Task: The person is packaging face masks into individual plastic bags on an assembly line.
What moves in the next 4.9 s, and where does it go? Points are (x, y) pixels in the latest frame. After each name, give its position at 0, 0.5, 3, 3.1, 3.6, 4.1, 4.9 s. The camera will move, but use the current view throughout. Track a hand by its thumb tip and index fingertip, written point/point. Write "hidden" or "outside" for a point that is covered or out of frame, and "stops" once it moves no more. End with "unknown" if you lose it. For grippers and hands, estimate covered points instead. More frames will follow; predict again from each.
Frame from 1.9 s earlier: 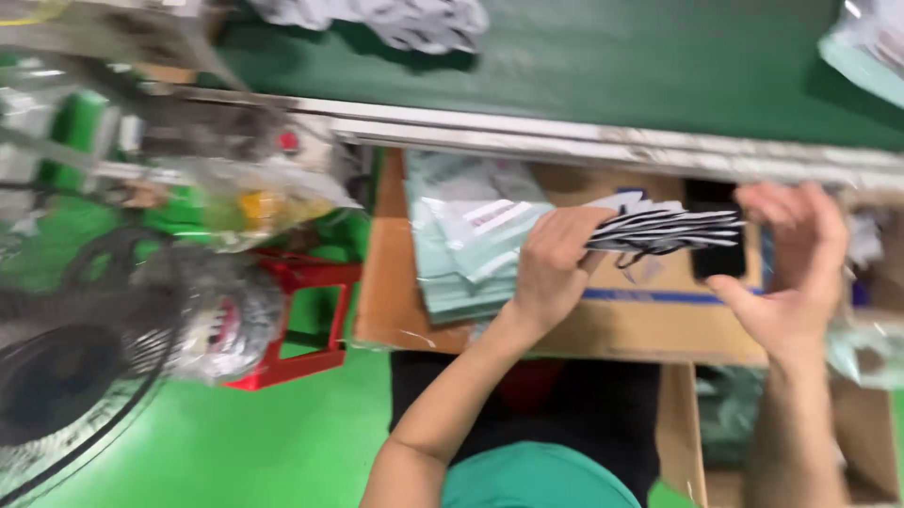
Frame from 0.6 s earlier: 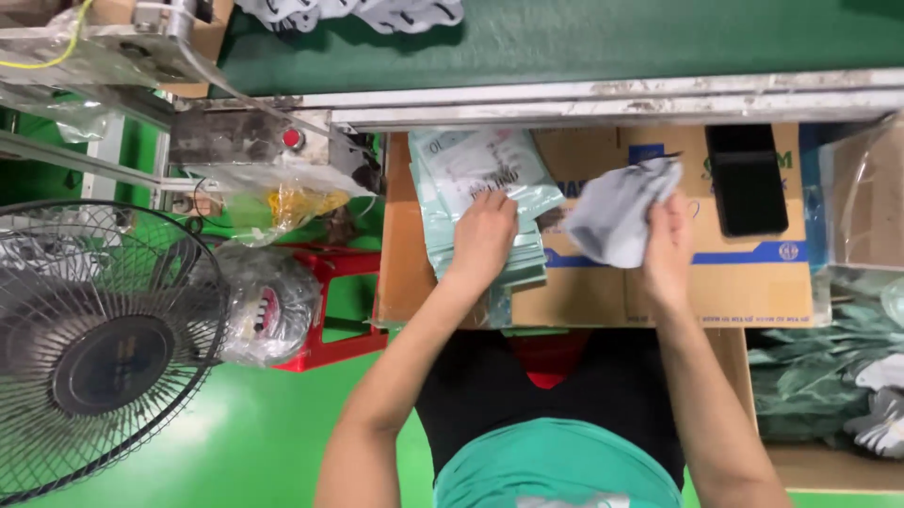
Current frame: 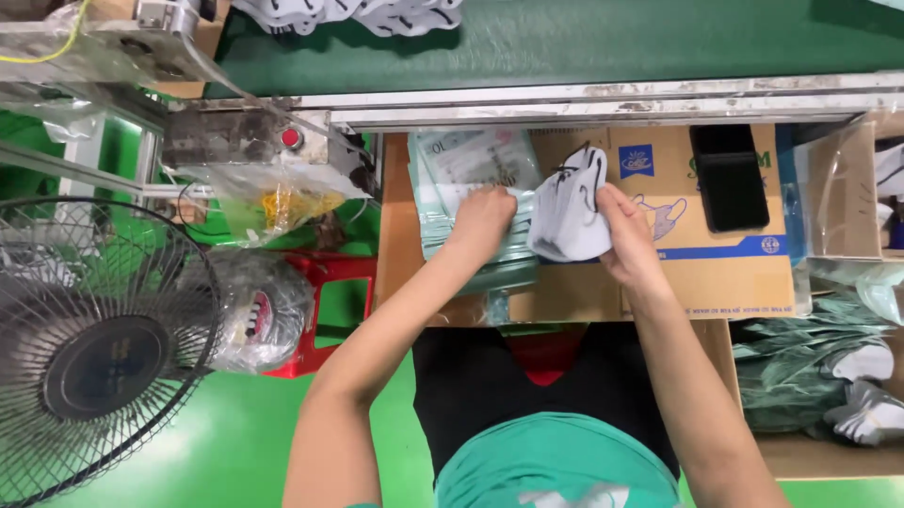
stack of grey face masks: (571, 207) (557, 247) (553, 301) (552, 304) (620, 301) hidden hidden
mint-green plastic mask bag: (477, 172) (522, 178) (599, 289) (607, 294) (617, 286) hidden hidden
stack of grey face masks: hidden hidden (409, 8) (409, 8) (409, 8) (409, 8) (385, 38)
left hand: (493, 218)/(499, 215) (529, 222)/(533, 216) (487, 249)/(490, 241) (541, 261)/(539, 249) (583, 291)/(579, 284) (439, 241)/(415, 224) (458, 251)/(423, 215)
right hand: (600, 198)/(584, 191) (574, 234)/(573, 223) (690, 256)/(697, 262) (692, 265)/(698, 267) (631, 289)/(635, 272) (585, 204)/(586, 167) (411, 65)/(391, 52)

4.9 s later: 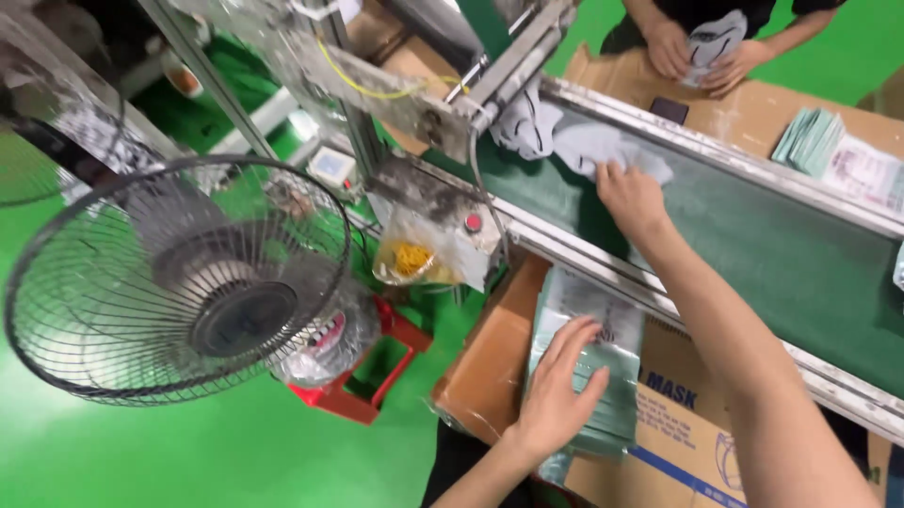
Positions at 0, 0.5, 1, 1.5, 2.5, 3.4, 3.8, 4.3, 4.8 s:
stack of grey face masks: (610, 150) (774, 468) (762, 491) (726, 477) (643, 408) (712, 421) (699, 410) (726, 498) (599, 461)
mint-green plastic mask bag: (590, 317) (590, 317) (590, 317) (590, 317) (631, 334) (690, 386) (704, 407) (730, 497) (612, 437)
left hand: (598, 364)/(586, 314) (733, 456)/(754, 424) outside/(751, 437) (703, 484)/(710, 421) (633, 373)/(642, 368) (692, 450)/(676, 413) (675, 469)/(667, 450) (657, 457)/(685, 453) (507, 354)/(519, 350)
right hand: (614, 180)/(605, 161) (788, 501)/(902, 484) (729, 490)/(814, 468) (724, 503)/(769, 482) (667, 408)/(665, 396) (751, 475)/(801, 481) (722, 473)/(715, 455) outside outside

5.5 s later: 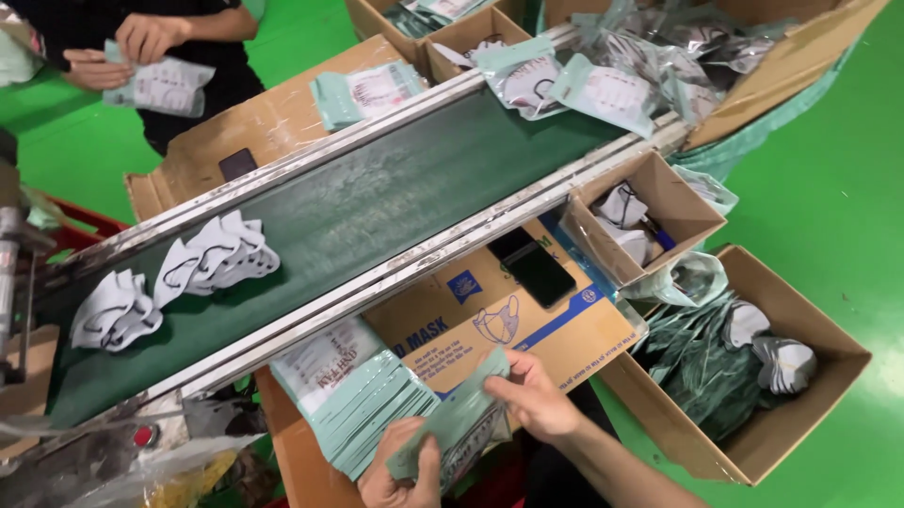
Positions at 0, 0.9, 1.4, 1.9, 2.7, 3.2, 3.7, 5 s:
stack of grey face masks: (469, 435) (439, 411) (459, 441) (371, 176) hidden hidden hidden hidden
mint-green plastic mask bag: (455, 421) (456, 422) (473, 420) (361, 166) hidden hidden hidden hidden
stack of grey face masks: (219, 257) (219, 257) (208, 268) (197, 278) (468, 337) (479, 358) (484, 317) (429, 343)
mint-green plastic mask bag: (328, 361) (328, 361) (328, 361) (328, 361) (328, 361) (328, 361) (328, 361) (307, 378)
left hand: (425, 435)/(424, 429) (431, 434)/(416, 427) (415, 422)/(406, 417) (221, 289)/(197, 251) (474, 375)/(407, 316) (494, 383)/(432, 324) (372, 404)/(368, 386) (347, 393)/(347, 384)
right hand: (492, 378)/(488, 376) (464, 431)/(448, 421) (469, 401)/(465, 395) unknown

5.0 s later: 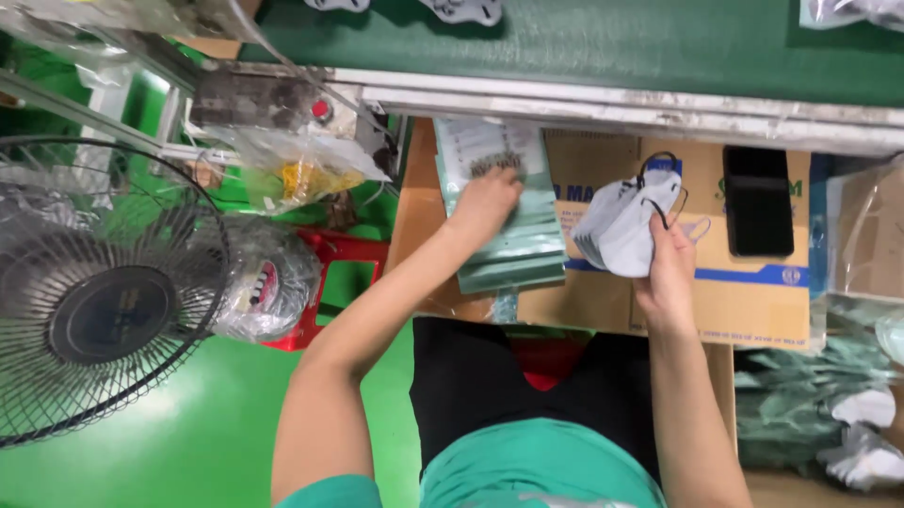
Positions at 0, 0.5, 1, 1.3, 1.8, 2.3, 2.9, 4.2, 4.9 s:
stack of grey face masks: (629, 222) (591, 206) (619, 218) (550, 225) (628, 248) (648, 234) (647, 239) (642, 306) outside
mint-green plastic mask bag: (492, 158) (500, 153) (494, 159) (516, 166) (629, 171) (648, 182) (665, 236) (660, 290) outside
left hand: (508, 199)/(514, 190) (518, 187)/(522, 179) (518, 192)/(529, 181) (526, 198)/(531, 185) (621, 254)/(628, 241) (636, 255)/(622, 231) (685, 363)/(692, 347) (635, 276)/(630, 267) outside
right hand: (658, 215)/(644, 203) (626, 201)/(614, 193) (647, 210)/(633, 204) (576, 214)/(578, 207) (633, 242)/(658, 235) (679, 247)/(721, 225) (693, 292)/(703, 272) (659, 282)/(663, 275) (758, 229)/(756, 202)

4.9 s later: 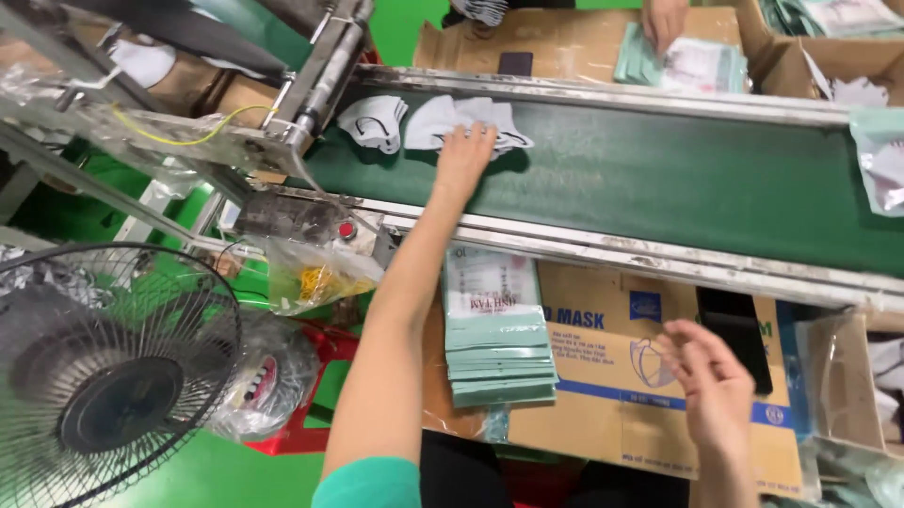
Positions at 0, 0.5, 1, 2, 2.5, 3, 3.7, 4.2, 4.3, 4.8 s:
stack of grey face masks: (466, 124) (715, 378) (674, 390) (645, 370) (611, 330) (563, 356) (581, 345) (582, 339) (577, 357) (630, 409)
mint-green plastic mask bag: (492, 286) (492, 286) (492, 286) (492, 286) (487, 275) (529, 293) (558, 286) (586, 340) (578, 361) (618, 393)
left hand: (482, 150)/(492, 127) (676, 387)/(710, 359) (658, 419)/(660, 338) (607, 392)/(600, 332) (503, 322)/(499, 318) (527, 327)/(535, 315) (570, 352)/(558, 328) (609, 448)/(610, 436) (605, 464)/(613, 444) (553, 365)/(559, 352)
right hand: (707, 338)/(703, 314) (681, 376)/(701, 339) (655, 408)/(710, 337) (668, 383)/(678, 355) (642, 339)/(647, 329) (573, 347)/(579, 329) (608, 354)/(634, 336) (627, 383)/(622, 366) (625, 399)/(621, 374) (682, 393)/(709, 374)

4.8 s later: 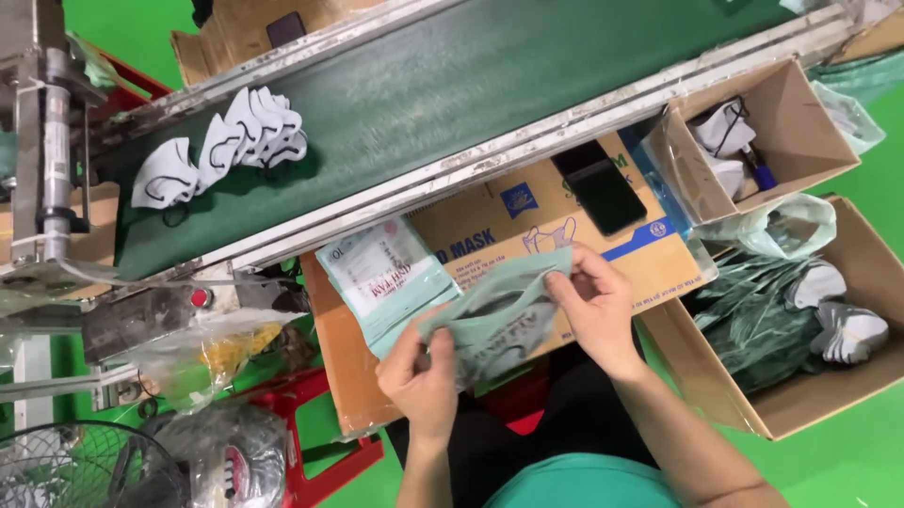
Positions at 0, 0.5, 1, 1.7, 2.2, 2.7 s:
stack of grey face masks: (501, 333) (505, 350) (483, 335) (501, 352) (484, 352) (483, 352)
mint-green plastic mask bag: (497, 317) (502, 337) (480, 332) (500, 347) (485, 345) (481, 342)
left hand: (441, 323)/(438, 308) (459, 326)/(458, 321) (467, 333)/(459, 324) (489, 339)/(478, 331) (457, 331)/(452, 332) (451, 331)/(453, 329)
right hand: (553, 280)/(563, 252) (533, 284)/(536, 290) (516, 318)/(512, 304) (516, 333)/(513, 323) (525, 326)/(526, 319) (549, 319)/(554, 308)

